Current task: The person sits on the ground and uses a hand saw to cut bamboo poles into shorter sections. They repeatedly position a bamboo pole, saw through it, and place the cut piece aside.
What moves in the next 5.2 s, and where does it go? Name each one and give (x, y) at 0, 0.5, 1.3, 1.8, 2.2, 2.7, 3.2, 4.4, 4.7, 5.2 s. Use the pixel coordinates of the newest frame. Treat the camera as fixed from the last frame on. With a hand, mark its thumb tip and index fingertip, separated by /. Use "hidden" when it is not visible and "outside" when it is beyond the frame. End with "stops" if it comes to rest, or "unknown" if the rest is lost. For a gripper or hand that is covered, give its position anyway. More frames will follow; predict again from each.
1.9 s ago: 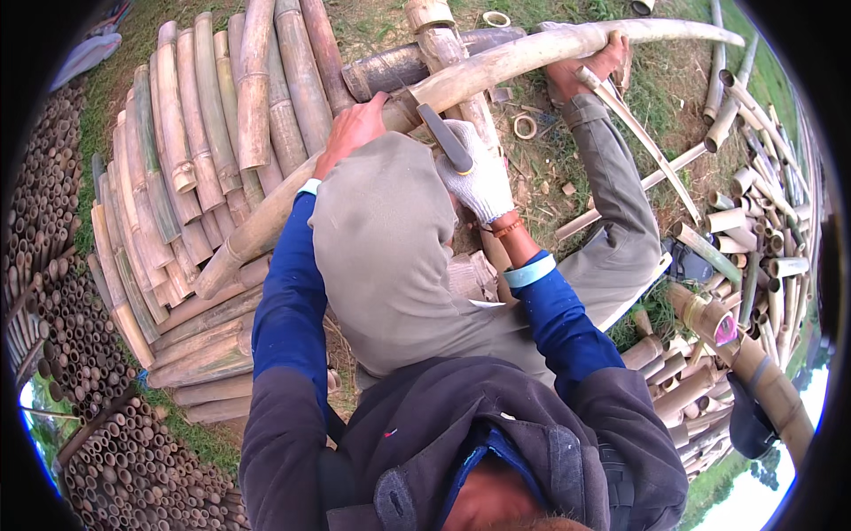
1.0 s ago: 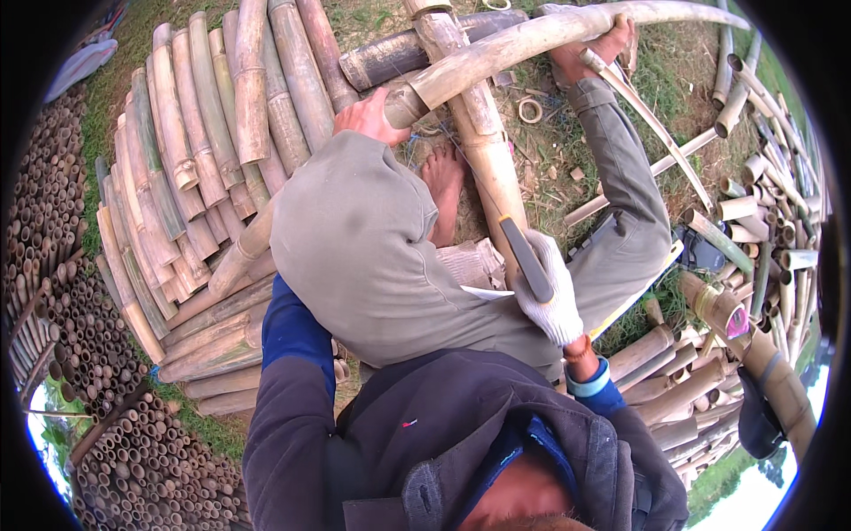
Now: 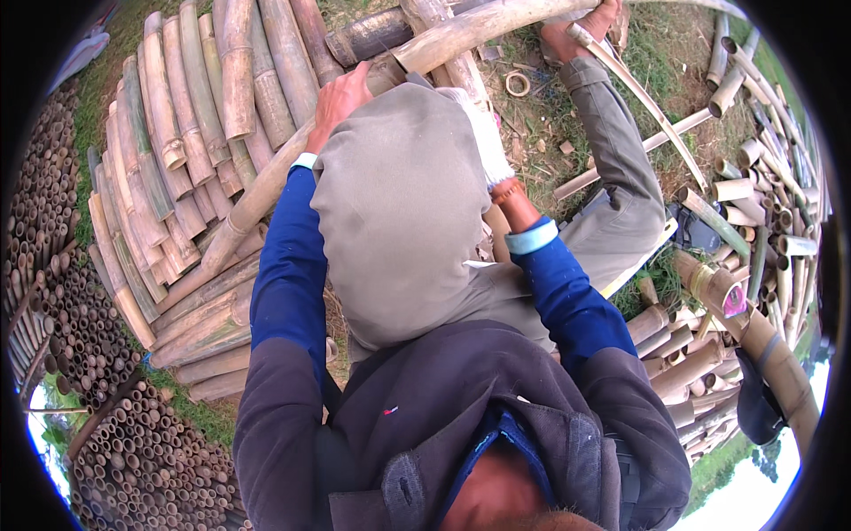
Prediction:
hand saw with orange and black handle: (415, 80) (401, 74) (445, 128) (451, 126) (679, 171) (667, 232) (690, 202) stops
speckled tan bamboo section: (279, 173) (272, 178) (282, 181) (242, 155) (100, 203) (187, 101) (232, 124) (223, 109) (183, 93) (168, 138)
long pale bamboo pole: (558, 4) (558, 4) (558, 4) (558, 4) (558, 4) (558, 4) outside outside stops
left hand: (391, 103)/(367, 77) (386, 101)/(364, 67) (381, 119)/(360, 87) (328, 92)/(290, 43) unknown
right hand: (433, 134)/(440, 103) (448, 147)/(453, 106) (471, 185)/(473, 147) (508, 210)/(509, 171) (690, 267)/(700, 250) (621, 253)/(644, 235) (464, 69)/(483, 64) (616, 88)/(623, 69) (625, 77)/(630, 66) unknown

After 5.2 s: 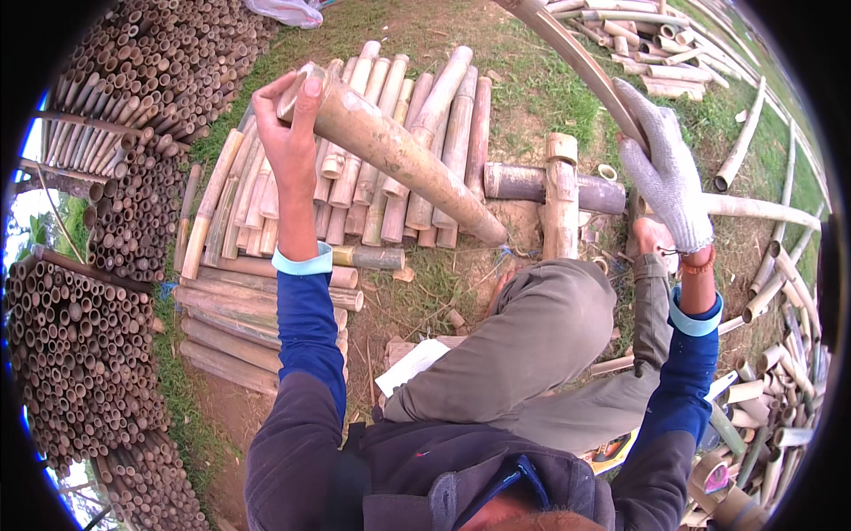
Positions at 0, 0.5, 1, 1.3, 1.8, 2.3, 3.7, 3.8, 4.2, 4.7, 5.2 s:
speckled tan bamboo section: (399, 153) (382, 169) (383, 200) (339, 201) (403, 240) (427, 237) (472, 225) (470, 222) (456, 223) stops
thin split bamboo strip: (592, 73) (568, 95) (396, 173) (356, 175) (406, 227) (427, 219) (476, 206) (471, 202) (456, 210) (464, 212) (463, 212)
left hand: (310, 81)/(296, 76) (293, 123)/(291, 86) (285, 154)/(241, 104) (237, 142)/(219, 134) (258, 239)/(262, 236) (286, 240)/(297, 239) (467, 239)/(467, 198) (474, 240)/(476, 199) (479, 235)/(486, 190) (492, 233)/(501, 183) (510, 238)/(523, 186)
right hand: (630, 141)/(622, 86) (602, 42)/(538, 69) (420, 178)/(415, 190) (450, 232)/(442, 188) (459, 245)/(447, 216) (487, 229)/(471, 200) (526, 229)/(518, 198) (534, 226)/(526, 196) (529, 227)/(525, 194) (546, 224)/(550, 189) (555, 228)/(558, 194)

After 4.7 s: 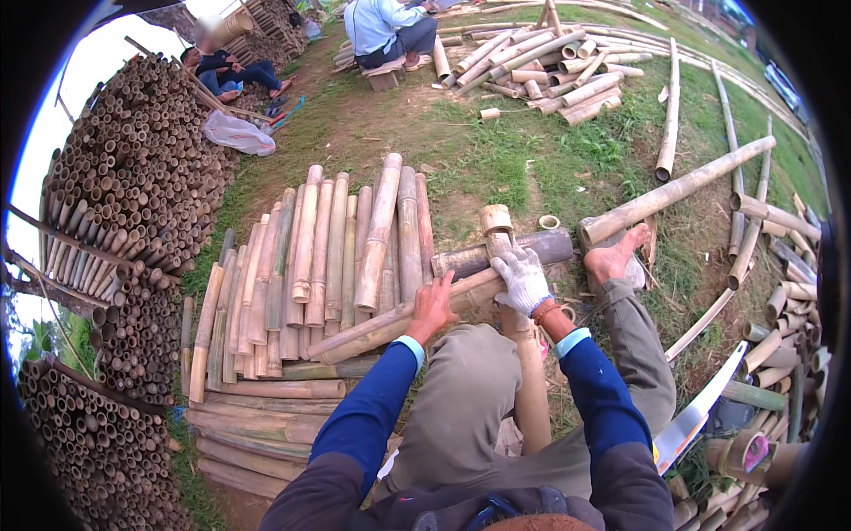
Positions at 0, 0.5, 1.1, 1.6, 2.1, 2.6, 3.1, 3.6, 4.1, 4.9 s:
hand saw with orange and black handle: (694, 418) (694, 418) (694, 418) (679, 424) (683, 431) (730, 375) (539, 279) (547, 311) (547, 324) (529, 262)
speckled tan bamboo section: (419, 319) (419, 323) (419, 318) (417, 319) (421, 313) (435, 312) (425, 315) stops
thin split bamboo strip: (412, 308) (412, 309) (417, 305) (418, 308) (420, 306) (410, 307) (427, 302) (438, 296) (439, 297) (431, 300)
left hand: (457, 317)/(452, 269) (475, 317)/(473, 266) (474, 310)/(471, 268) (467, 310)/(464, 270) (477, 308)/(470, 264) (489, 304)/(477, 271) (479, 307)/(470, 269) (470, 304)/(469, 271) (474, 310)/(470, 275) (478, 306)/(471, 274)
right hand: (501, 294)/(494, 261) (511, 295)/(502, 262) (659, 333)/(675, 310) (611, 466)/(619, 464) (620, 468)/(631, 462) (712, 427)/(720, 418) (562, 340)/(572, 315) (568, 387)/(572, 363) (565, 403)/(567, 380) (545, 325)/(552, 302)

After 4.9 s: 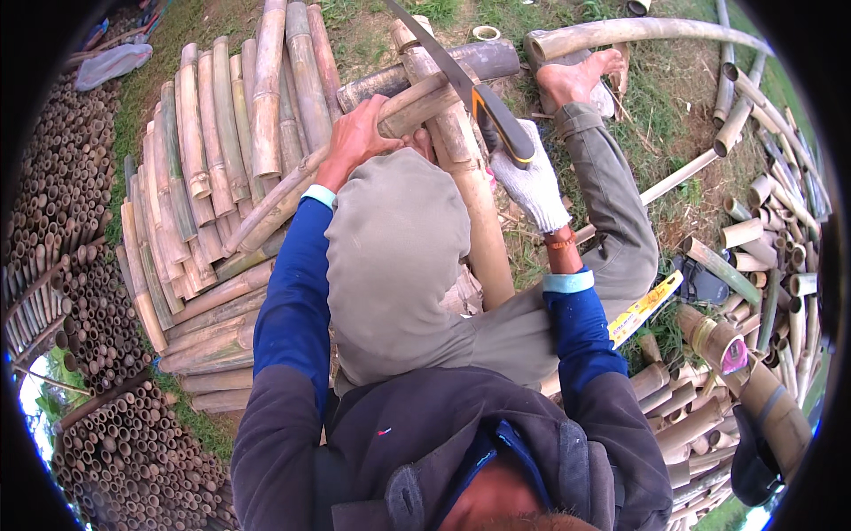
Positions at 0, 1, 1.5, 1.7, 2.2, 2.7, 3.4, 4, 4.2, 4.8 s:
hand saw with orange and black handle: (460, 80) (494, 112) (493, 111) (485, 108) (490, 105) (502, 105) (501, 118) (495, 116) (501, 127) (484, 133)
speckled tan bamboo section: (339, 162) (355, 152) (355, 152) (355, 152) (355, 152) (355, 152) (348, 146) (338, 122) (338, 121) (347, 123)
thin split bamboo strip: (332, 150) (311, 273) (339, 288) (339, 288) (339, 288) (339, 288) (339, 288) hidden hidden hidden
pale pinkish bamboo tube: (267, 86) (267, 86) (266, 94) (268, 82) (227, 105) (171, 168) (171, 155) stops
left hand: (402, 138)/(387, 101) (362, 222)/(356, 209) (295, 168)/(266, 160) (290, 141)/(250, 137) (251, 167)/(224, 171) (178, 199)/(158, 211) (407, 142)/(394, 92) (397, 127)/(388, 82) (390, 132)/(381, 85) (451, 113)/(429, 72)
right hand: (492, 158)/(499, 127) (533, 195)/(540, 176) (530, 191)/(539, 178) (528, 191)/(536, 182) (535, 195)/(547, 178) (546, 248)/(557, 229) (532, 201)/(540, 180) (507, 187)/(519, 172) (501, 199)/(515, 171) (485, 218)/(503, 183)

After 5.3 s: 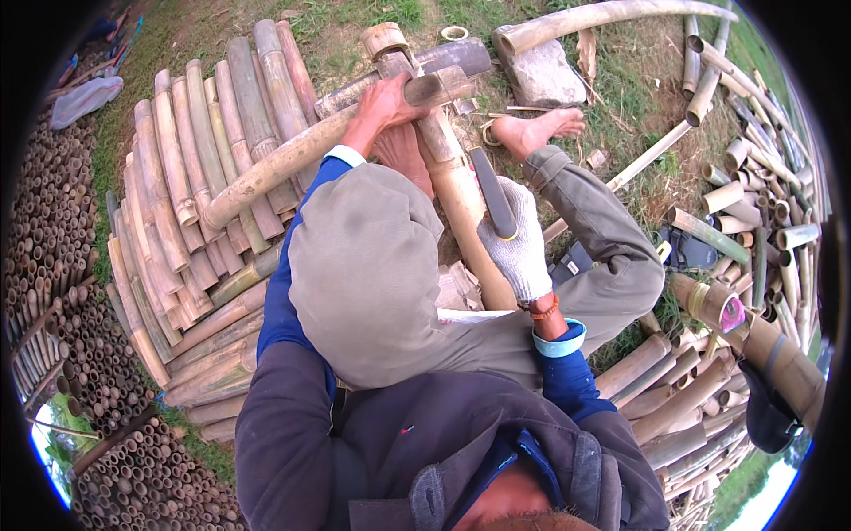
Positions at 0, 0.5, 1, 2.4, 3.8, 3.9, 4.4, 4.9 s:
hand saw with orange and black handle: (465, 135) (473, 149) (483, 169) (457, 121) (480, 171) (490, 185) (493, 200) (491, 194)
left hand: (434, 110)/(408, 78) (433, 99)/(388, 79) (422, 123)/(383, 82) (426, 117)/(396, 80) (418, 109)/(381, 94) (418, 109)/(384, 94) (415, 109)/(381, 92) (417, 109)/(387, 95)
right hand: (486, 221)/(496, 182) (488, 222)/(500, 182) (494, 252)/(508, 210) (459, 193)/(475, 152) (491, 256)/(508, 208) (497, 265)/(514, 217) (503, 271)/(516, 225) (504, 269)/(516, 226)

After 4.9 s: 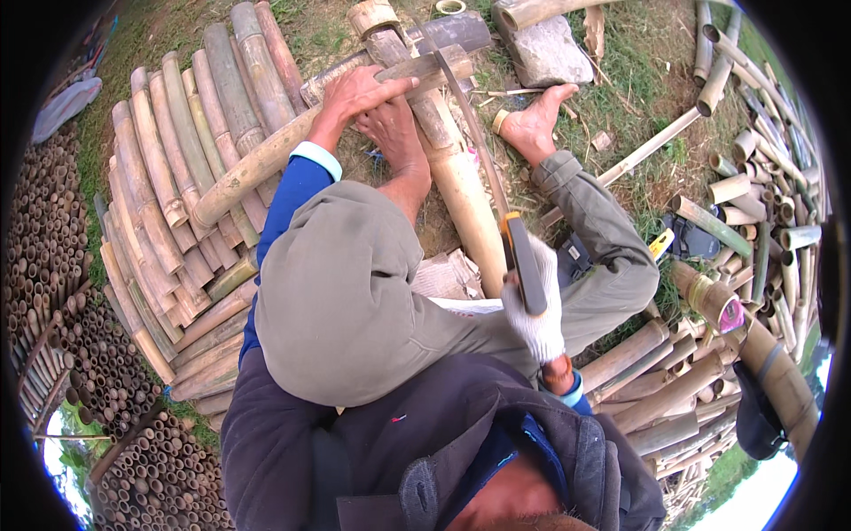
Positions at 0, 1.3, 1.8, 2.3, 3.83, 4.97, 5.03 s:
hand saw with orange and black handle: (496, 189) (465, 82) (469, 99) (482, 130) (498, 165) (466, 81) (469, 79)
right hand: (508, 267)/(521, 223) (478, 155)/(489, 117) (483, 178)/(497, 135) (494, 212)/(507, 166) (513, 255)/(523, 212) (503, 191)/(511, 159) (485, 145)/(496, 120)

